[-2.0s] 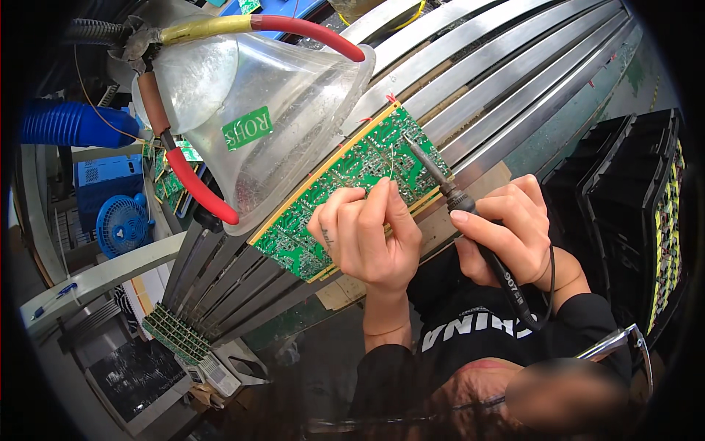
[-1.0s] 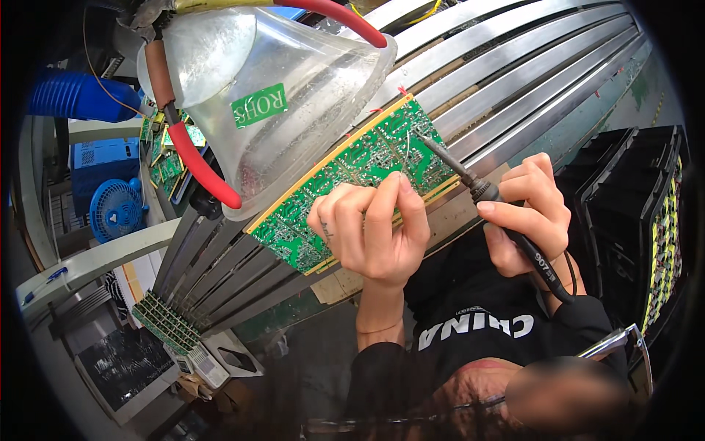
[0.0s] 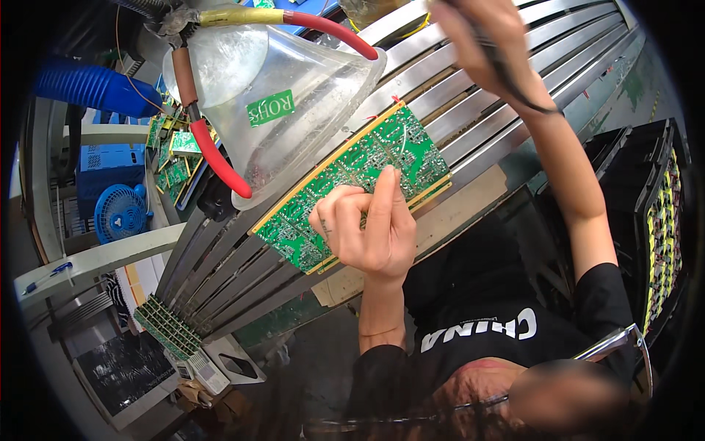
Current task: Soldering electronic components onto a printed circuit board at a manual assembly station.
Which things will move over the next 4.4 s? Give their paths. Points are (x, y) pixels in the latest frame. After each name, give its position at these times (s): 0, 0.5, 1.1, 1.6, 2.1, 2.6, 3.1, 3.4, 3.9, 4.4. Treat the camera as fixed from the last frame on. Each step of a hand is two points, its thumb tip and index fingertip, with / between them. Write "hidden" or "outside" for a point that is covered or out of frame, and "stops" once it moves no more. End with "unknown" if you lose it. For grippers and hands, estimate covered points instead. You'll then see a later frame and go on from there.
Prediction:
black soldering iron: (474, 31) (494, 148) (488, 124) (505, 114) (506, 114) (504, 125) (464, 7) (514, 69) (496, 82) (489, 102)
thin solder wire: (401, 146) (395, 150) (391, 154) (407, 147) (407, 140) (391, 182) (400, 157) (408, 143) (408, 138) (367, 169)
left hand: (388, 180)/(391, 173) (387, 183)/(393, 177) (384, 183)/(390, 173) (394, 180)/(401, 167) (393, 172)/(400, 159) (395, 192)/(396, 189) (391, 188)/(395, 181) (399, 174)/(404, 162) (399, 172)/(404, 156) (366, 197)/(368, 188)
right hand: (451, 15)/outside (520, 164)/(485, 140) (517, 148)/(480, 128) (538, 134)/(499, 114) (531, 142)/(496, 118) (526, 153)/(493, 127) (450, 8)/outside (533, 56)/(491, 43) (519, 84)/(485, 83) (523, 114)/(479, 102)

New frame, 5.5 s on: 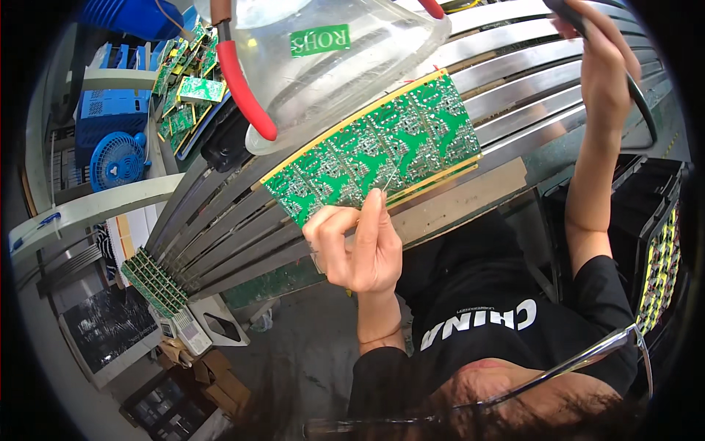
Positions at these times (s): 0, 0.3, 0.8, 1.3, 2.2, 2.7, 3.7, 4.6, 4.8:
black soldering iron: (560, 8) (523, 25) (558, 47) (554, 43) (544, 50) (561, 43) (526, 69) (465, 91) (459, 84)
thin solder wire: (384, 176) (429, 216) (458, 244) (468, 241) hidden hidden hidden (382, 241) (381, 246)
green circuit board panel: (372, 150) (372, 150) (372, 150) (372, 150) (372, 150) (372, 150) (372, 150) (373, 122) (375, 111)
left hand: (373, 197)/(383, 190) (461, 232)/(469, 232) (505, 271)/(501, 266) (522, 259)/(523, 259) (501, 223)/(502, 219) (537, 259)/(536, 255) (491, 179)/(490, 166) (387, 253)/(388, 253) (412, 289)/(413, 288)
right hand: (590, 30)/outside outside (533, 54)/(532, 27) (561, 65)/(536, 33) (557, 70)/(529, 47) (574, 61)/(550, 39) (489, 155)/(516, 101) (446, 153)/(447, 103) (440, 135)/(444, 91)

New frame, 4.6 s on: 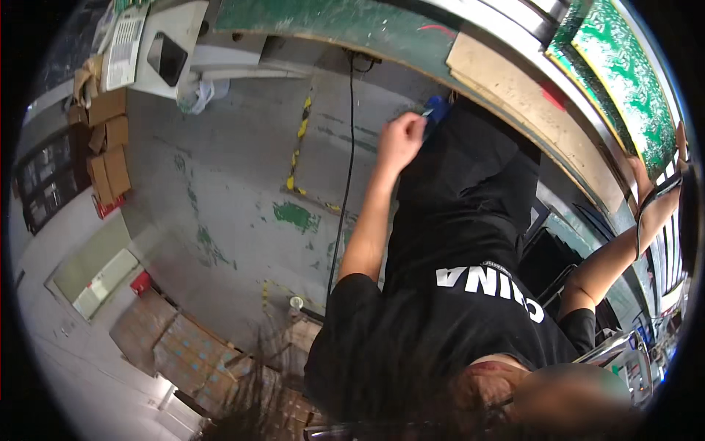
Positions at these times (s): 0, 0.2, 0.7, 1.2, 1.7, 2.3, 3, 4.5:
black soldering iron: hidden hidden hidden (676, 211) (672, 285) hidden (660, 234) (635, 232)
thin solder wire: (426, 114) (421, 116) (404, 123) (387, 130) hidden hidden (631, 128) (623, 165)
green circuit board panel: (631, 79) (632, 77) (622, 83) (619, 120) hidden hidden hidden hidden
green circuit board panel: (584, 75) (584, 75) (584, 75) (584, 75) (584, 75) (584, 75) (594, 81) (619, 98)
left hand: (420, 127)/(419, 128) (380, 180)/(380, 179) (364, 264)/(361, 268) (387, 141)/(389, 139) outside (600, 42)/(622, 59) (616, 123)/(630, 132) (611, 153)/(617, 159)
right hand: (630, 147)/(671, 148) (632, 135)/(672, 143) (628, 151)/(671, 154) (613, 199)/(662, 217) unknown

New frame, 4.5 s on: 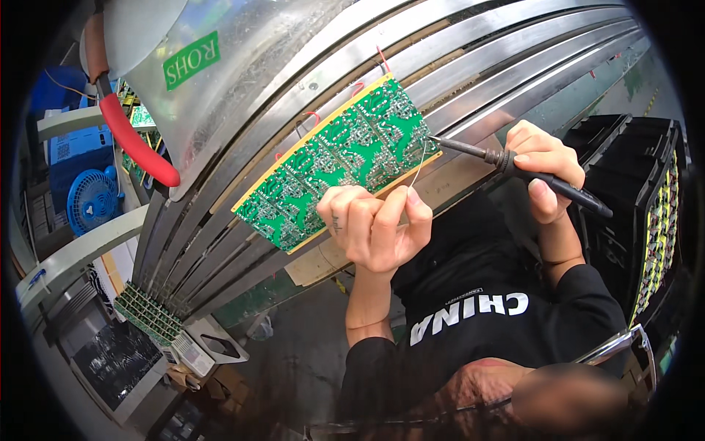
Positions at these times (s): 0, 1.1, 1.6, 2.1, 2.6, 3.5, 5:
black soldering iron: (515, 166) (515, 163) (514, 149) (515, 159) (527, 171) (514, 147) (465, 155)
thin solder wire: (420, 169) (419, 160) (399, 176) (422, 158) (392, 186) hidden (365, 154)
left hand: (397, 191)/(401, 192) (401, 181)/(407, 179) (391, 198)/(394, 198) (407, 181)/(413, 177) (377, 216)/(381, 210) (323, 241)/(321, 231) (355, 180)/(357, 176)
right hand: (530, 187)/(512, 162) (521, 186)/(506, 162) (524, 171)/(506, 148) (523, 183)/(504, 159) (536, 195)/(520, 172) (526, 171)/(505, 135) (473, 175)/(454, 150)

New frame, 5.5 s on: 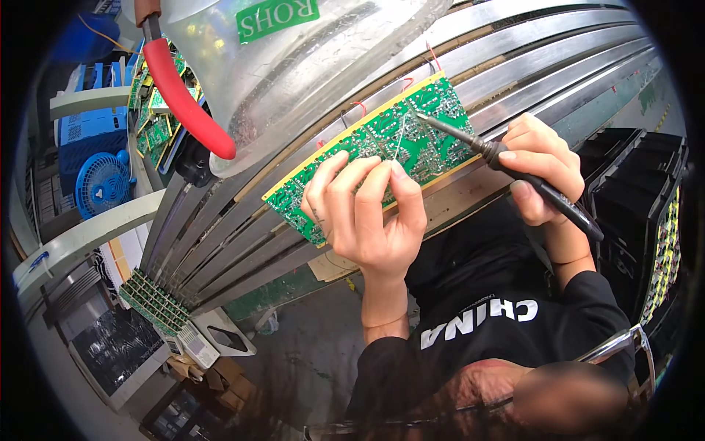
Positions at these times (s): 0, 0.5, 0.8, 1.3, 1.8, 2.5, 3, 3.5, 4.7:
black soldering iron: (504, 161) (503, 146) (516, 141) (525, 4) (518, 111) (543, 111) (512, 176) (522, 189) (505, 192)
thin solder wire: (398, 144) (401, 140) (402, 138) (401, 136) (404, 133) (408, 141) (405, 183) (409, 189) (414, 179)
right hand: (510, 182)/(497, 156) (513, 169)/(497, 142) (522, 162)/(507, 134) outside (541, 133)/(506, 105) (563, 145)/(533, 107) (528, 195)/(507, 171) (532, 205)/(512, 182) (513, 218)/(498, 202)

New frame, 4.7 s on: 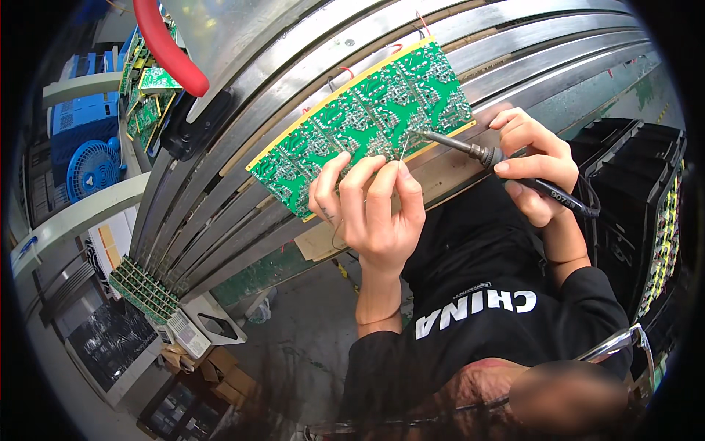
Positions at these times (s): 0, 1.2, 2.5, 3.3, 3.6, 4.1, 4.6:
black soldering iron: (501, 163) (520, 149) (480, 167) (491, 151) (508, 144) (506, 137) (486, 137)
thin solder wire: (404, 149) (373, 164) (390, 166) (378, 185) (372, 184) (394, 141) (386, 116)
green circuit board panel: (361, 126) (361, 126) (361, 126) (361, 126) (362, 130) (388, 114) (389, 108)
left hand: (395, 171)/(400, 168) (376, 177)/(380, 176) (379, 186)/(380, 184) (365, 203)/(369, 202) (364, 200)/(368, 201) (370, 169)/(374, 165) (374, 137)/(378, 130)
right hand: (510, 191)/(493, 173) (529, 177)/(510, 149) (493, 193)/(472, 171) (510, 190)/(484, 163) (528, 168)/(504, 141) (509, 155)/(495, 134) (484, 155)/(477, 133)

